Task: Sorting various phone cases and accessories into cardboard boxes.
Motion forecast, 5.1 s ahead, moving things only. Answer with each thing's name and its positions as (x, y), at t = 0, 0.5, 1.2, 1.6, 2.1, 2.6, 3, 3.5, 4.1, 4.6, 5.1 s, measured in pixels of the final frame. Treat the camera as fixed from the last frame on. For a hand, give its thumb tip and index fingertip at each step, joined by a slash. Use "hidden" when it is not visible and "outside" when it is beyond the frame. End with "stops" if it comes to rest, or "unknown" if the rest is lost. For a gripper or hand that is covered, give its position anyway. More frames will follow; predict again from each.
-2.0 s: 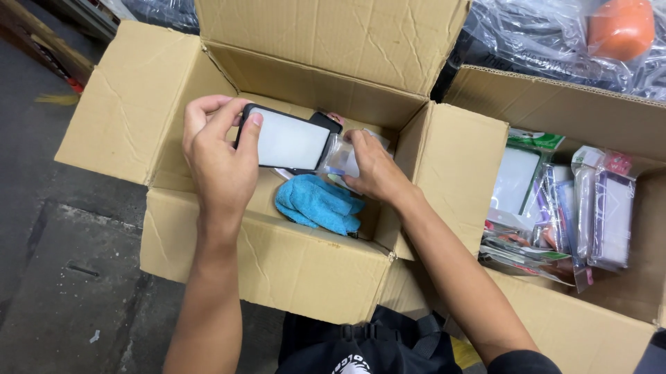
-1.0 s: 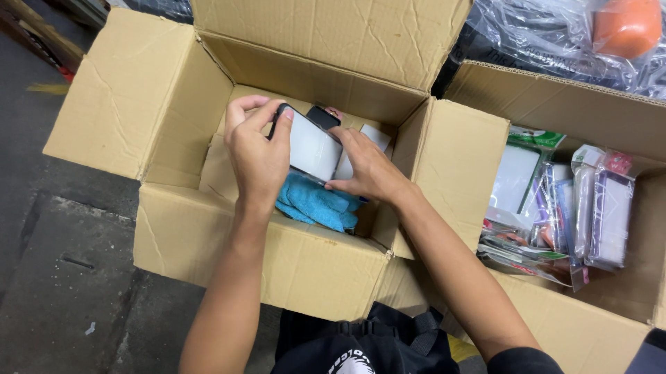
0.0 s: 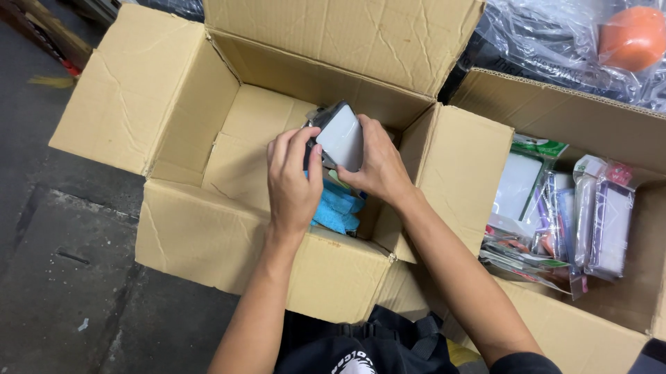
black-rimmed phone case with white insert: (341, 140) (349, 149) (344, 153) (349, 154) (354, 153) (353, 154) (356, 155) (356, 158) (355, 157) (345, 148) (451, 149)
clear plastic sleeve with blue header: (341, 145) (349, 154) (347, 157) (351, 160) (356, 160) (355, 160) (358, 161) (357, 164) (356, 163) (354, 146) (451, 133)
left hand: (318, 147)/(315, 130) (339, 157)/(331, 138) (336, 144)/(329, 133) (331, 136)/(329, 122) (331, 146)/(333, 138) (329, 146)/(337, 141) (349, 145)/(342, 121) (350, 152)/(343, 125) (348, 151)/(346, 128) (318, 142)/(312, 133) (433, 198)/(417, 180)
right hand: (339, 168)/(359, 114) (342, 160)/(363, 119) (347, 146)/(357, 125) (365, 127)/(366, 126) (368, 132)/(373, 120) (357, 143)/(371, 123) (359, 145)/(371, 126) (367, 142)/(369, 127) (359, 146)/(359, 129) (386, 143)/(395, 125) (471, 194)/(479, 162)

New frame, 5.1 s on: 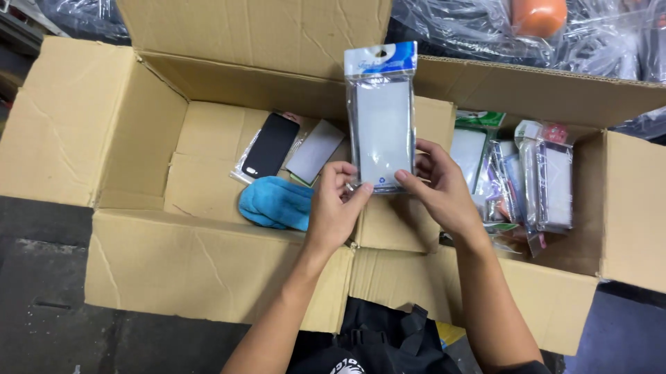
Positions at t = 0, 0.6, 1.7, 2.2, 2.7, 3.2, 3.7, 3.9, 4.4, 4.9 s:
black-rimmed phone case with white insert: (384, 135) (461, 151) (471, 163) stops
clear plastic sleeve with blue header: (383, 121) (463, 139) (473, 154) stops
black phone case: (271, 145) (271, 145) (271, 145) (271, 145) (271, 145) (276, 150) (283, 156) (285, 153) (267, 138) (319, 115)
clear plastic sleeve with pink tab: (267, 149) (267, 149) (267, 149) (267, 149) (267, 149) (277, 156) (283, 160) (284, 158) (264, 147) (311, 120)
blue microfiber cloth: (279, 204) (279, 204) (279, 204) (279, 204) (303, 210) (290, 216) (290, 214) (296, 212) stops
left hand: (368, 183)/(352, 168) (406, 190)/(405, 174) (377, 171)/(376, 147) (277, 220)/(278, 195) (274, 191)/(279, 185) (265, 162)/(245, 143) (272, 170)/(258, 160) (273, 170)/(259, 160) (254, 142)/(251, 149) (284, 128)/(297, 125)
right hand: (400, 174)/(405, 143) (472, 188)/(483, 171) (419, 175)/(428, 151) (325, 191)/(310, 162) (310, 197)/(302, 193) (288, 221)/(299, 210) (301, 229)/(295, 209) (291, 211)/(294, 194) (289, 134)/(302, 122) (325, 131)/(330, 112)

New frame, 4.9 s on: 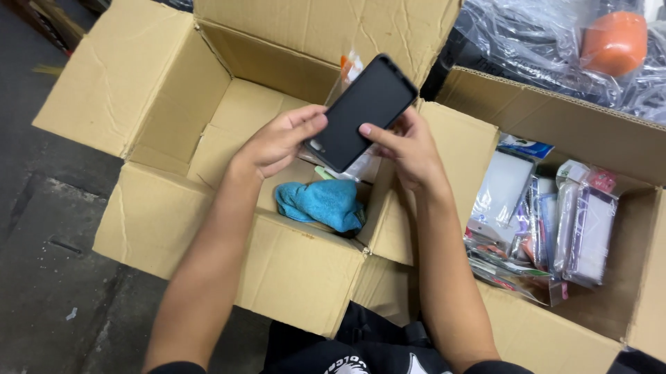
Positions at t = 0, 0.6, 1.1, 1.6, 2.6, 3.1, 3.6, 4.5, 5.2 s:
black phone case: (360, 113) (380, 104) (377, 111) (376, 117) (393, 173) (402, 202) (413, 200) (401, 172) (380, 165)
clear plastic sleeve with pink tab: (349, 117) (361, 102) (358, 109) (360, 120) (377, 155) (382, 165) (392, 159) (383, 132) (391, 135)
white foam insert sheet: (351, 155) (351, 155) (351, 155) (355, 178) (321, 184) (405, 226) (422, 221) (410, 179) (382, 170)
blue microfiber cloth: (319, 205) (323, 203) (266, 183) (259, 178) stops
left hand: (324, 119)/(336, 120) (319, 191)/(336, 184) (306, 177)/(286, 164) (351, 172)/(352, 148) (311, 186)/(304, 167) (375, 208)/(365, 177) (392, 218)/(383, 189) (374, 204)/(372, 185) (358, 179)/(355, 164)
right hand: (364, 130)/(372, 112) (380, 120)/(392, 102) (377, 125)/(389, 101) (379, 129)/(397, 96) (412, 169)/(429, 142) (420, 189)/(426, 163) (435, 182)/(439, 163) (416, 171)/(435, 145) (402, 179)/(431, 150)

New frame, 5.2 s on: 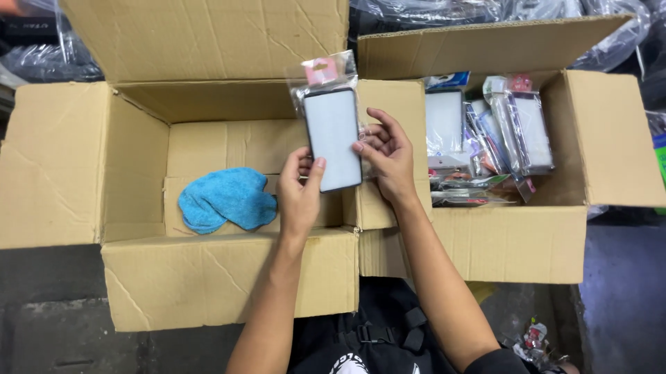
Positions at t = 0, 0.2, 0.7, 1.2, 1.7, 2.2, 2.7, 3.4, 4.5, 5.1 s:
black phone case: (333, 139) (323, 138) (369, 148) (394, 150) stops
clear plastic sleeve with pink tab: (333, 112) (355, 120) (443, 95) (443, 99) (437, 97) (380, 169) (408, 124) (393, 136) (383, 154) (384, 147)
white foam insert sheet: (333, 139) (324, 138) (372, 148) (397, 149) (401, 145) stops
left hand: (322, 160)/(314, 149) (314, 159)/(312, 152) (357, 163)/(348, 150) (383, 165)/(368, 141) (396, 161)/(391, 151) (368, 163)/(364, 150) (355, 157)/(356, 160) (338, 165)/(344, 167) (335, 163)/(336, 168) (371, 172)/(368, 166)
right hand: (357, 145)/(370, 110) (376, 140)/(387, 112) (457, 121)/(470, 102) (446, 124)/(449, 124) (427, 136)/(435, 134) (398, 156)/(408, 148) (438, 127)/(422, 132) (425, 146)/(423, 162) (406, 178)/(399, 131) (405, 176)/(404, 120)

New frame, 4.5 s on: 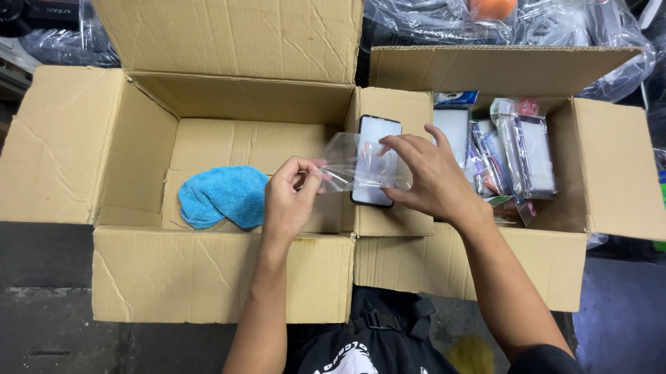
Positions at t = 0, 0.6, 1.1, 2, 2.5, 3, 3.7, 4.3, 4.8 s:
black phone case: (377, 161) (377, 161) (377, 161) (377, 161) (377, 161) (369, 151) (330, 135) (325, 132) (329, 137)
clear plastic sleeve with pink tab: (366, 164) (366, 157) (374, 161) (362, 169) (404, 143) (402, 146) (410, 148) (409, 154) (413, 157)
white foam insert sheet: (377, 161) (377, 161) (377, 161) (377, 161) (377, 161) (372, 149) (336, 133) (332, 130) (336, 135)
left hand: (318, 169)/(319, 173) (351, 180)/(348, 174) (360, 178)/(353, 166) (343, 158)/(340, 154) (359, 176)/(337, 152) (349, 175)/(328, 160) (310, 161)/(296, 138) (287, 149)/(259, 114) (286, 154)/(256, 127)
right hand: (387, 189)/(382, 142) (386, 188)/(389, 132) (389, 192)/(392, 136) (389, 193)/(383, 143) (410, 178)/(425, 124) (401, 180)/(420, 127) (412, 186)/(428, 127) (413, 188)/(425, 130) (407, 196)/(422, 132)

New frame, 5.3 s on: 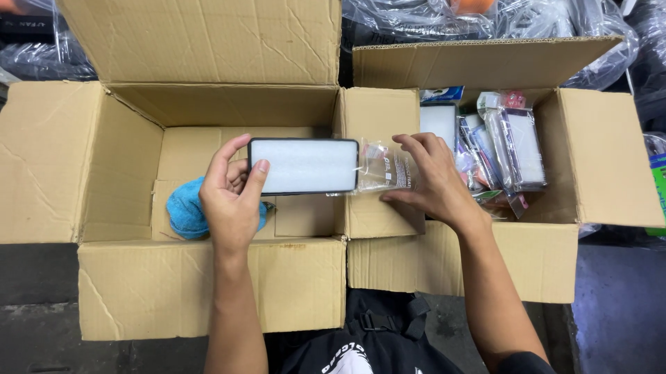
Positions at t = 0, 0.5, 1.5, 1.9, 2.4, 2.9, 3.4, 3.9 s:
black phone case: (304, 166) (315, 174) (355, 169) (360, 165) (386, 172) (381, 171) (367, 168) (344, 189)
clear plastic sleeve with pink tab: (383, 168) (375, 184) (372, 172) (376, 169) (386, 172) (382, 171) (368, 168) (345, 196)
white foam insert sheet: (304, 166) (315, 174) (351, 168) (355, 164) (386, 172) (381, 171) (367, 169) (344, 189)
left hand: (264, 164)/(247, 138) (276, 164)/(265, 137) (317, 167)/(307, 150) (320, 172)/(314, 157) (343, 181)/(340, 166) (338, 189)/(318, 154) (319, 161)/(319, 152) (329, 142)/(328, 126)
right hand: (384, 200)/(396, 137) (368, 218)/(372, 149) (341, 200)/(357, 135) (344, 192)/(359, 129) (332, 186)/(350, 128) (334, 189)/(342, 118) (354, 143)/(356, 115) (371, 143)/(375, 138)

